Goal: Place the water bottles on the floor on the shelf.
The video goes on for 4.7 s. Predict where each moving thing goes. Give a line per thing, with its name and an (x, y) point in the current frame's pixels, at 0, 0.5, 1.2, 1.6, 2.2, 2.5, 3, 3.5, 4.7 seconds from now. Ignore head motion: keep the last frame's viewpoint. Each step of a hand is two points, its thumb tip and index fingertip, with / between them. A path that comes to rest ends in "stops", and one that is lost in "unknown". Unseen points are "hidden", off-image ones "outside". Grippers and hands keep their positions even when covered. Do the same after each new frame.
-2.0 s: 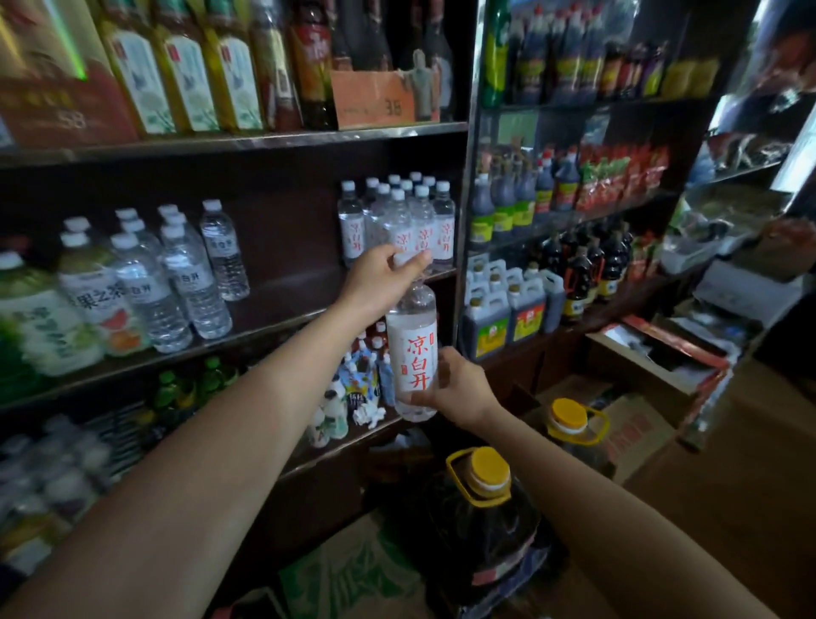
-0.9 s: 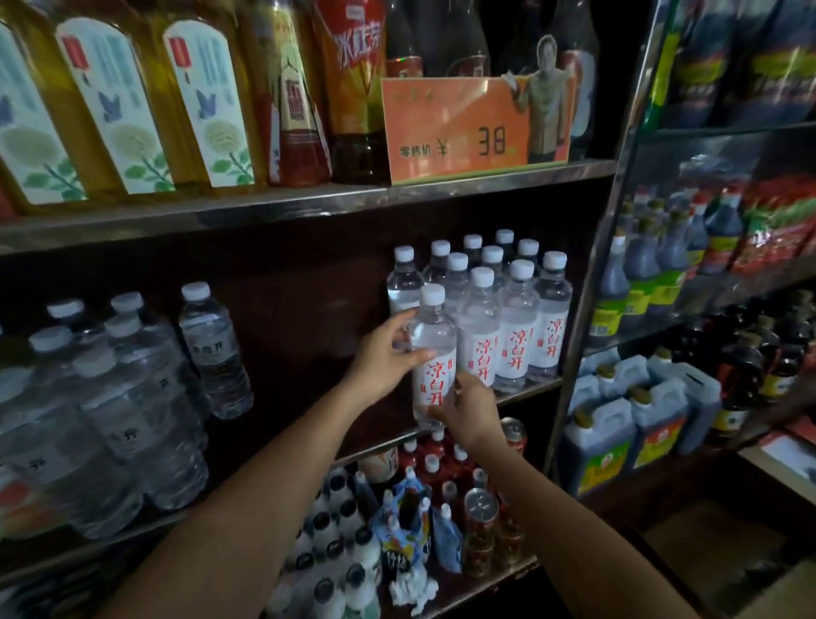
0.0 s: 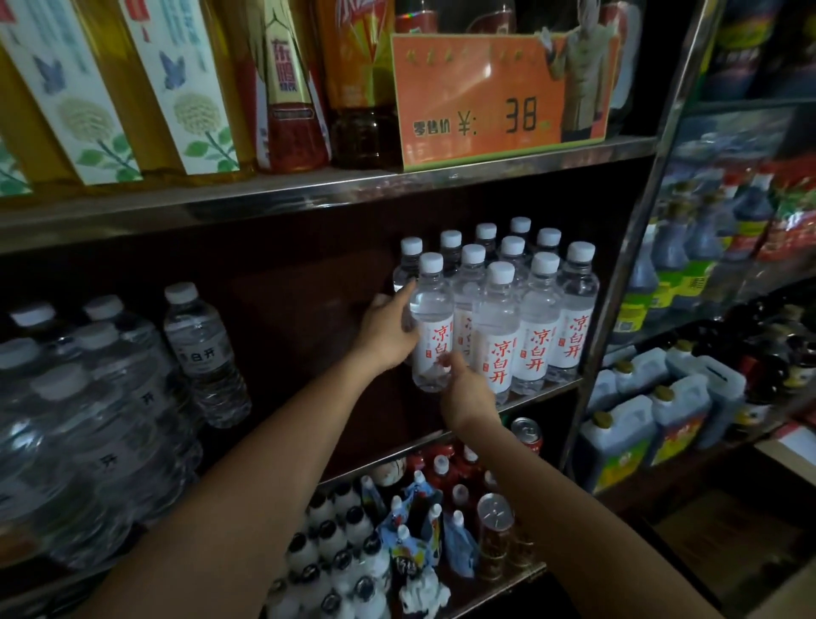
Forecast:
water bottle with red lettering: hidden hidden outside outside outside outside outside hidden (507, 565)
left hand: (418, 324)/(411, 274) (425, 454)/(406, 413) outside outside outside outside outside outside (535, 616)/(477, 512)
right hand: (456, 390)/(442, 358) (481, 521)/(482, 480) outside outside outside outside outside outside (483, 462)/(515, 410)

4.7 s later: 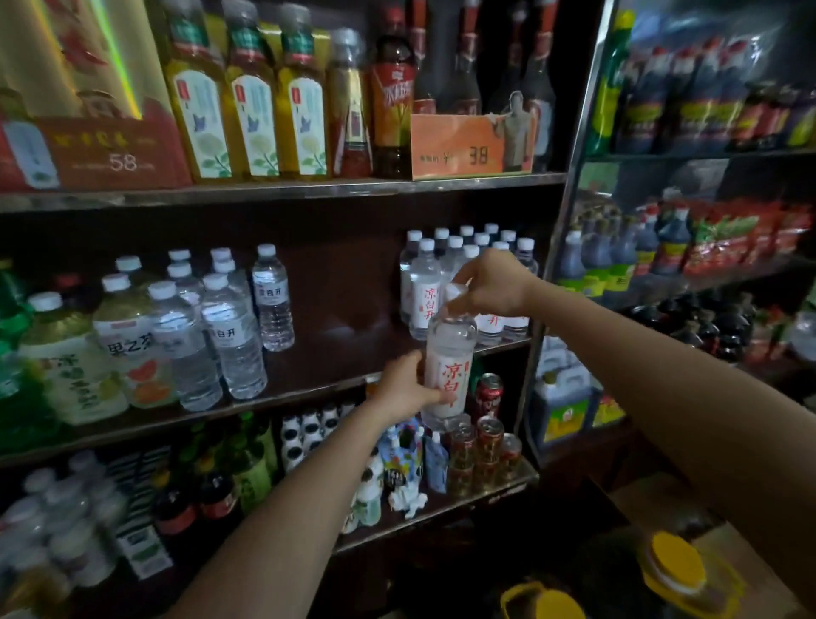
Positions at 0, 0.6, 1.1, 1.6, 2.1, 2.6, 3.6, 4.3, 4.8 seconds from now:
water bottle with red lettering: (449, 359) (439, 300) stops
left hand: (465, 403)/(441, 368) (447, 330)/(425, 313) (441, 331)/(420, 311) (421, 359)/(388, 319) (456, 523)/(416, 444) outside outside outside outside
right hand: (440, 311)/(460, 297) (433, 271)/(445, 260) (429, 269)/(444, 235) (458, 323)/(468, 319) (508, 504)/(527, 467) outside outside outside outside

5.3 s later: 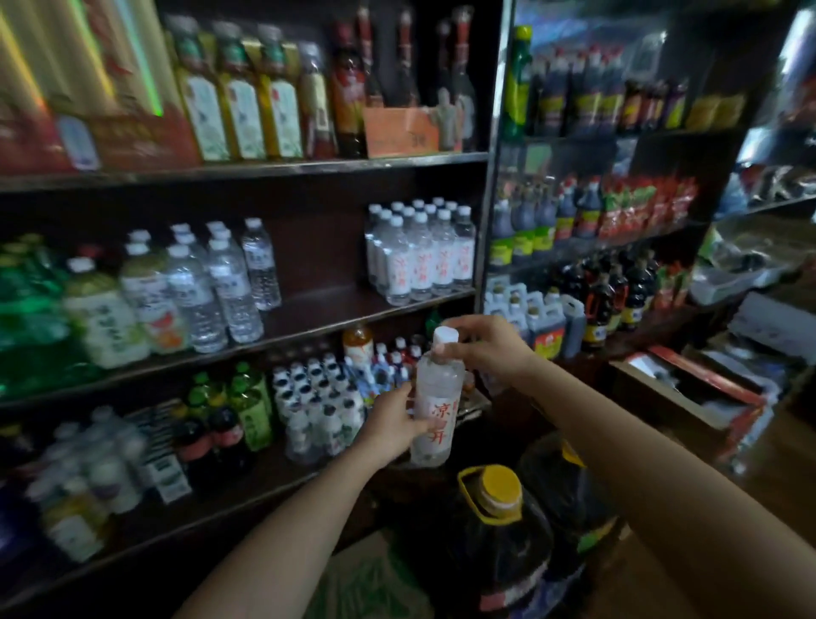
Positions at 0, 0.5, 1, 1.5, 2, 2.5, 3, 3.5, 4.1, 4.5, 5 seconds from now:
water bottle with red lettering: (437, 398) (372, 309) (368, 271) (363, 255) stops
left hand: (447, 421)/(432, 387) (380, 331)/(367, 313) (375, 285)/(364, 273) (369, 264)/(356, 257) (365, 262)/(353, 255) (341, 259)/(332, 252) (370, 306)/(360, 293) (483, 413)/(475, 386) outside/(533, 597) outside outside
right hand: (435, 351)/(439, 338) (371, 271)/(374, 264) (363, 234)/(363, 230) (357, 218)/(360, 212) (352, 216)/(354, 208) (367, 226)/(369, 214) (393, 298)/(402, 281) (519, 410)/(524, 396) outside/(590, 605) outside outside

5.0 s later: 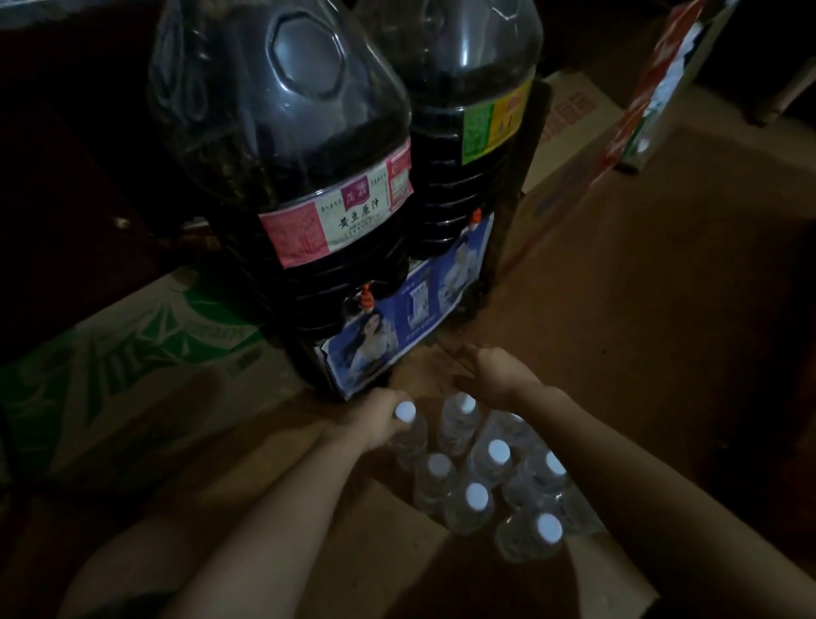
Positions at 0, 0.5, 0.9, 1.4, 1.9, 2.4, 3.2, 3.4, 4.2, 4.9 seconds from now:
water bottle with black lettering: (408, 434) (380, 304) hidden hidden hidden hidden hidden hidden hidden hidden
left hand: (413, 423)/(416, 409) (389, 278)/(375, 270) unknown
right hand: (451, 377)/(454, 345) (419, 289)/(431, 257) outside unknown

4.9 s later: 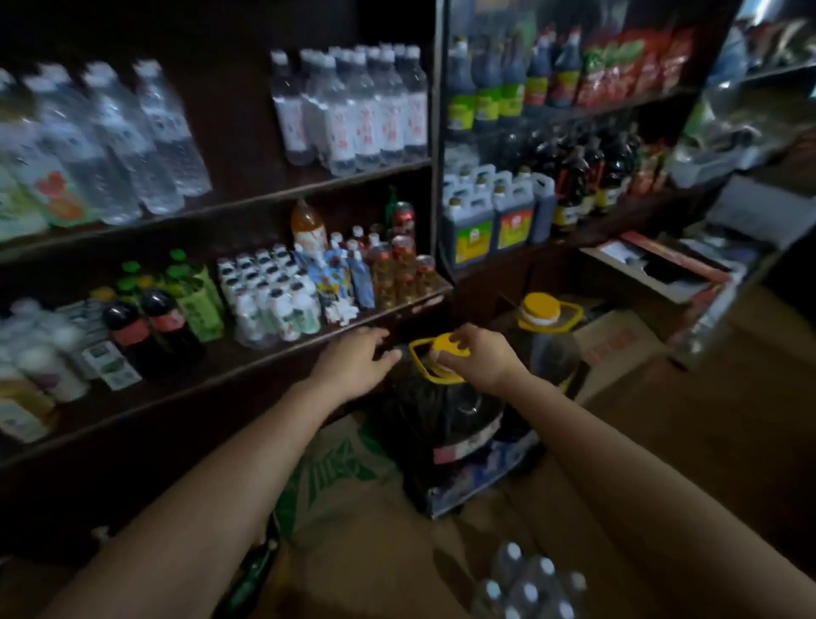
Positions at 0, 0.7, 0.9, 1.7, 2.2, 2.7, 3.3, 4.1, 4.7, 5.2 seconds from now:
water bottle with black lettering: (486, 599) (486, 599) (491, 603) (462, 470) (306, 223) (191, 170) (159, 111) (168, 130) (173, 138) (173, 138)
left hand: (400, 351)/(387, 331) (483, 575)/(483, 544) (487, 590)/(489, 581) (466, 450)/(457, 440) (325, 199)/(322, 187) (200, 126)/(199, 124) (159, 77)/(138, 65) (152, 73)/(142, 70) (156, 79)/(123, 46) (298, 192)/(264, 151)
right hand: (431, 351)/(452, 341) (494, 534)/(506, 522) (504, 547)/(514, 535) (464, 466)/(476, 443) (324, 273)/(344, 236) (210, 217)/(232, 178) (169, 148)/(184, 120) (176, 161)/(187, 129) (207, 116)/(235, 101) (334, 171)/(369, 156)

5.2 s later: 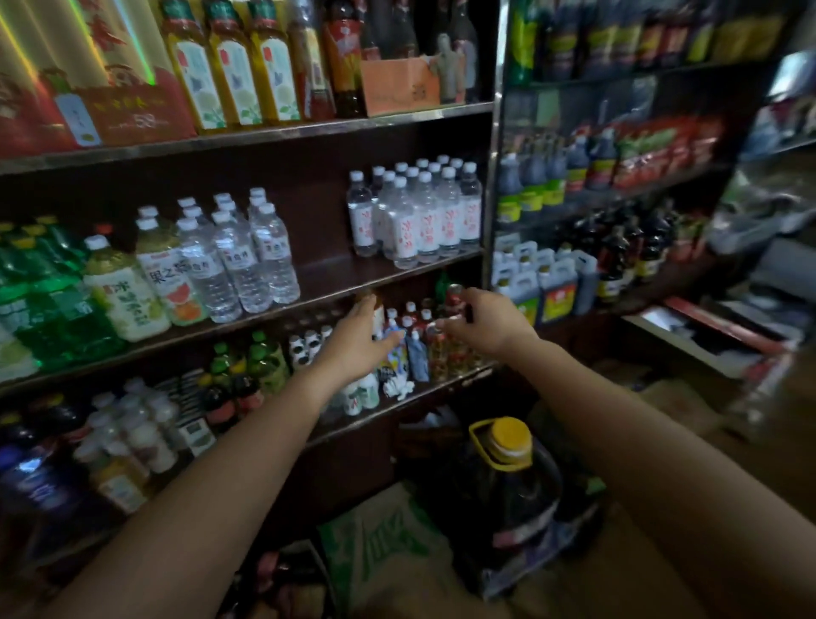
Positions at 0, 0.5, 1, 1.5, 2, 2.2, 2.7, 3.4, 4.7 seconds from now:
water bottle with red lettering: outside outside outside outside outside (583, 582) (504, 400) (409, 249) (370, 210)
left hand: (404, 330)/(372, 291) (553, 469)/(546, 454) (564, 604)/(559, 582) outside/(539, 607) outside/(551, 587) (573, 592)/(572, 538) (514, 419)/(508, 383) (418, 273)/(412, 254) (376, 223)/(362, 214)
right hand: (435, 317)/(458, 296) (597, 498)/(610, 476) outside/(586, 605) outside (579, 613)/(580, 592) (580, 559)/(582, 535) (496, 374)/(506, 348) (403, 230)/(405, 213) (362, 183)/(367, 177)

